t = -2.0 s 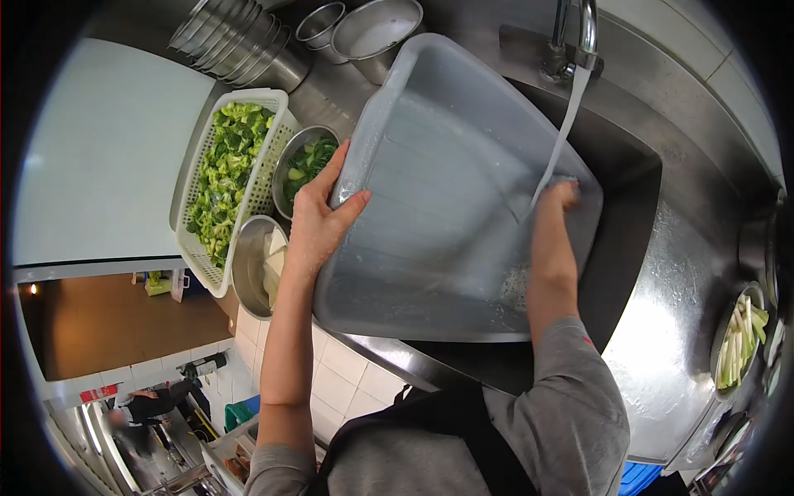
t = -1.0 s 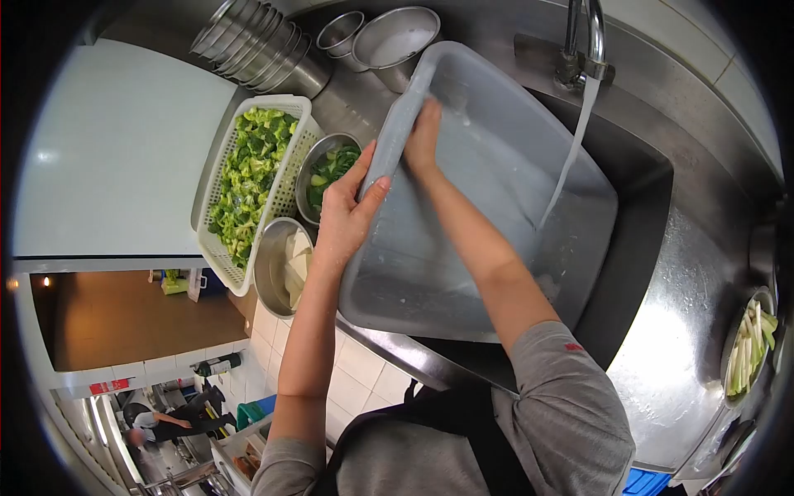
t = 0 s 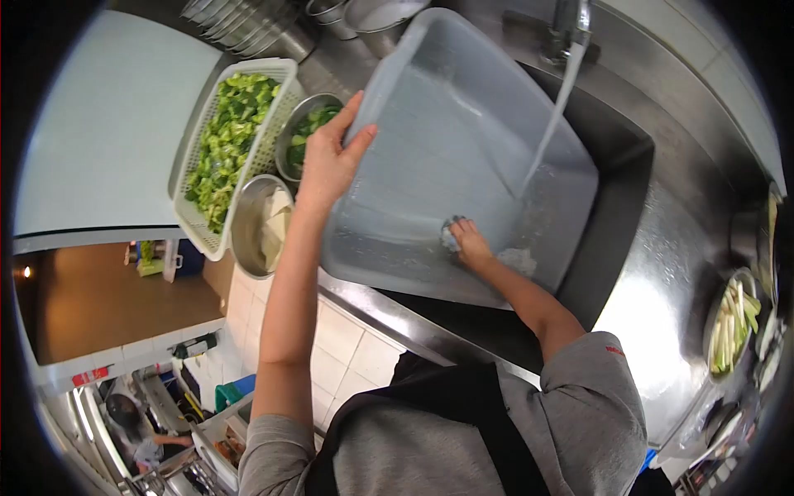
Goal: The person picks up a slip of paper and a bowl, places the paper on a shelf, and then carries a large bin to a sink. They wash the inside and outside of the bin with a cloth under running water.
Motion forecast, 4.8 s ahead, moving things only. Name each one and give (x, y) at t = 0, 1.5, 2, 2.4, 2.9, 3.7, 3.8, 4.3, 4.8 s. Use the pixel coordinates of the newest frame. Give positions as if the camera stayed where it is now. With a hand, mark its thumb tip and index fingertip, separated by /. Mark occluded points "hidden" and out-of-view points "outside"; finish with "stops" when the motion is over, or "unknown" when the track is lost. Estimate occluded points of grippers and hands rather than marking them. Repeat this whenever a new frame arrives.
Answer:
large gray plastic bin: (453, 171) (476, 185) (474, 181) (476, 181) (475, 178) (474, 182) (471, 183) (460, 193) (458, 202)
blue-green scrubbing cloth: (453, 233) (383, 149) (360, 166) (360, 179) (359, 174) (346, 216) (340, 221) (338, 224) (339, 231)
left hand: (371, 128)/(357, 97) (376, 123)/(372, 96) (344, 116)/(364, 102) (366, 128)/(358, 101) (371, 132)/(361, 102) (372, 127)/(369, 96) (371, 126)/(367, 96) (369, 134)/(367, 105) (368, 132)/(367, 101)
right hand: (458, 243)/(450, 229) (374, 152)/(387, 131) (347, 166)/(389, 131) (366, 159)/(376, 146) (367, 139)/(348, 130) (345, 208)/(342, 197) (340, 229)/(339, 220) (348, 237)/(348, 221) (346, 250)/(343, 237)

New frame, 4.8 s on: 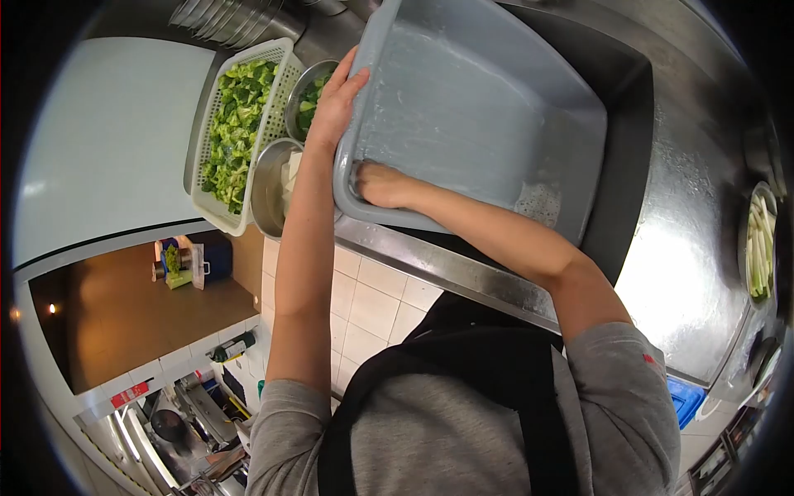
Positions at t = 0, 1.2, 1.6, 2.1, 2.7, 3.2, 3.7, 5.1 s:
large gray plastic bin: (469, 122) (464, 106) (469, 75) (483, 90) (477, 75) (469, 75) (473, 83) (465, 90)
blue-green scrubbing cloth: (357, 179) outside (589, 99) (417, 3) (434, 25) (535, 99) (509, 138) (518, 175)
left hand: (369, 68)/(364, 47) (344, 73)/(357, 62) (372, 105)/(361, 55) (370, 110)/(358, 59) (370, 99)/(358, 49) (377, 102)/(361, 57) (372, 100)/(359, 54) (377, 95)/(363, 52)
right hand: (367, 195)/(363, 185) outside (585, 103)/(595, 87) (451, 4)/(433, 3) (446, 20)/(447, 25) (531, 103)/(539, 96) (497, 156)/(500, 137) (509, 177)/(509, 171)

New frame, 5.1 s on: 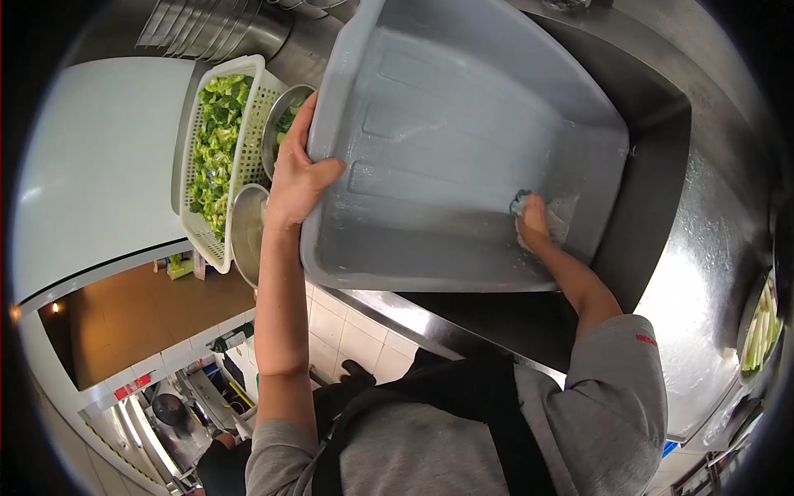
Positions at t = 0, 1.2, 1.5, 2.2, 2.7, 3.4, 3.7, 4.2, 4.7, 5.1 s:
large gray plastic bin: (457, 149) (472, 164) (496, 192) (588, 294) (464, 205) (507, 196) (454, 204) (445, 179) (414, 163) (383, 190)
blue-green scrubbing cloth: (521, 206) (596, 188) (623, 155) (613, 151) (604, 148) (480, 239) (472, 229) (463, 216) (465, 196) (480, 252)
left hand: (339, 164)/(327, 95) (367, 211)/(371, 135) (434, 370)/(476, 300) outside (327, 286)/(326, 230) (311, 252)/(285, 145) (311, 251)/(291, 138) (324, 249)/(292, 122) (306, 238)/(265, 124) (298, 235)/(281, 128)
right hand: (512, 207)/(512, 200) (593, 190)/(610, 185) (621, 158)/(660, 147) (668, 201)/(696, 188) (609, 146)/(645, 115) (470, 244)/(469, 229) (471, 241)/(469, 231) (463, 218)/(463, 211) (469, 212)/(465, 206) (486, 255)/(478, 248)

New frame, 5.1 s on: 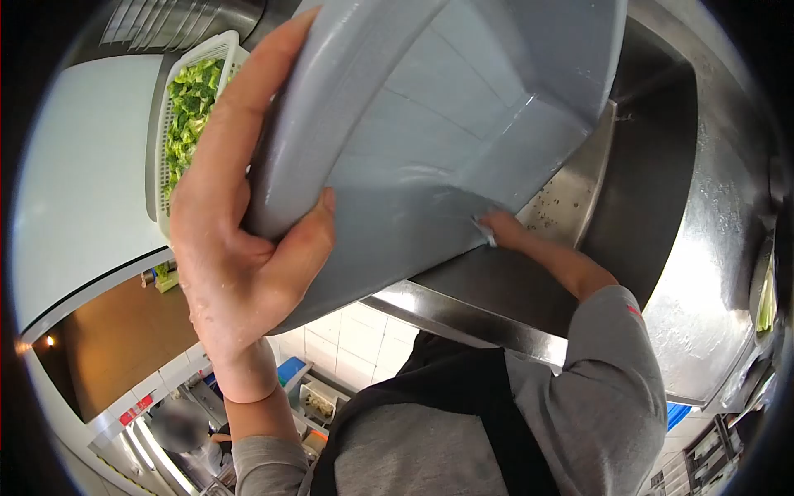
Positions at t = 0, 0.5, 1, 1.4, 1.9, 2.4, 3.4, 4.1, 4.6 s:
large gray plastic bin: (428, 130) (433, 150) (456, 130) (460, 88) (459, 91) (482, 91) (474, 86) (461, 93) (434, 79)
blue-green scrubbing cloth: (485, 228) (410, 250) (438, 242) (499, 161) (495, 165) (563, 149) (530, 202) (498, 233) (460, 185)
left hand: (297, 210)/(274, 42) (315, 161)/(303, 5) (351, 135)/outside (327, 99)/outside (318, 104)/outside (321, 94)/outside (308, 65)/outside (349, 67)/outside (373, 63)/outside
right hand: (492, 231)/(482, 224) (420, 257)/(404, 229) (460, 257)/(429, 223) (504, 172)/(497, 170) (506, 177)/(493, 165) (567, 152)/(568, 138) (524, 199)/(536, 202) (497, 221)/(510, 223) (465, 199)/(457, 185)

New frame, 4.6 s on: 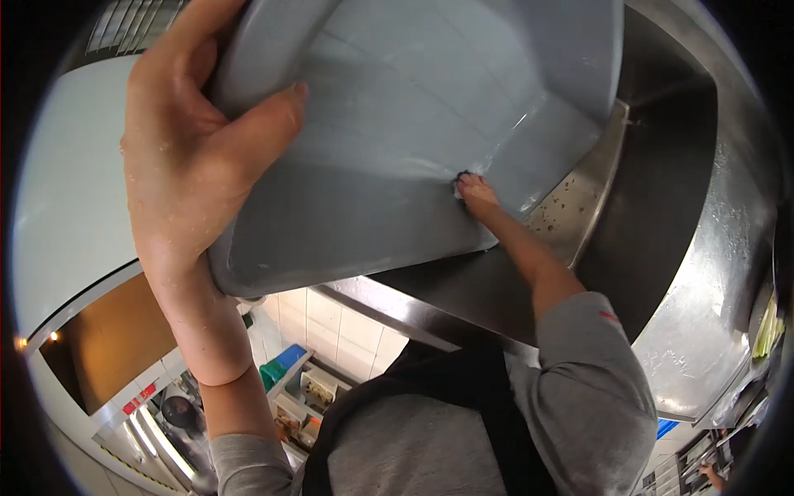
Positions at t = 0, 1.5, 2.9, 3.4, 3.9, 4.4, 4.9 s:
large gray plastic bin: (409, 124) (437, 187) (480, 94) (488, 77) (513, 79) (491, 75) (471, 91)
blue-green scrubbing cloth: (462, 185) (549, 253) (542, 78) (577, 96) (562, 29) (587, 95) (620, 104)
left hand: (332, 108)/outside (321, 73)/outside (322, 79)/outside (327, 72)/outside (325, 72)/outside (332, 70)/outside (326, 72)/outside
right hand: (466, 199)/(459, 184) (551, 263)/(547, 252) (531, 91)/(533, 77) (576, 102)/(581, 94) (588, 23)/(578, 17) (581, 105)/(583, 96) (616, 120)/(615, 116)

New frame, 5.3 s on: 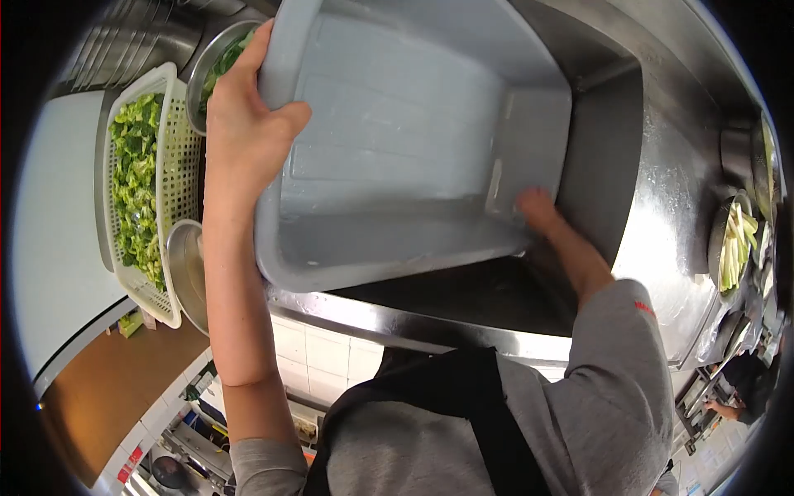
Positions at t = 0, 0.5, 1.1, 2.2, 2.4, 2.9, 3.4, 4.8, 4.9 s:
large gray plastic bin: (407, 134) (397, 160) (424, 152) (424, 139) (423, 145) (416, 153) (413, 151) (466, 156) (471, 221)
blue-green scrubbing cloth: (522, 203) (461, 221) (519, 249) (464, 216) (467, 215) (447, 219) (394, 182) (467, 179) (483, 165)
left hand: (291, 104)/(281, 27) (286, 118)/(278, 41) (294, 82)/(285, 18) (299, 87)/(279, 26) (301, 84)/(285, 23) (299, 87)/(283, 25) (298, 95)/(279, 34) (318, 124)/(295, 50) (395, 195)/(361, 63)
right hand: (527, 206)/(522, 200) (456, 222)/(463, 222) (525, 255)/(514, 239) (473, 233)/(465, 214) (471, 227)/(466, 217) (458, 233)/(456, 215) (398, 194)/(392, 165) (469, 168)/(472, 164) (495, 155)/(484, 142)

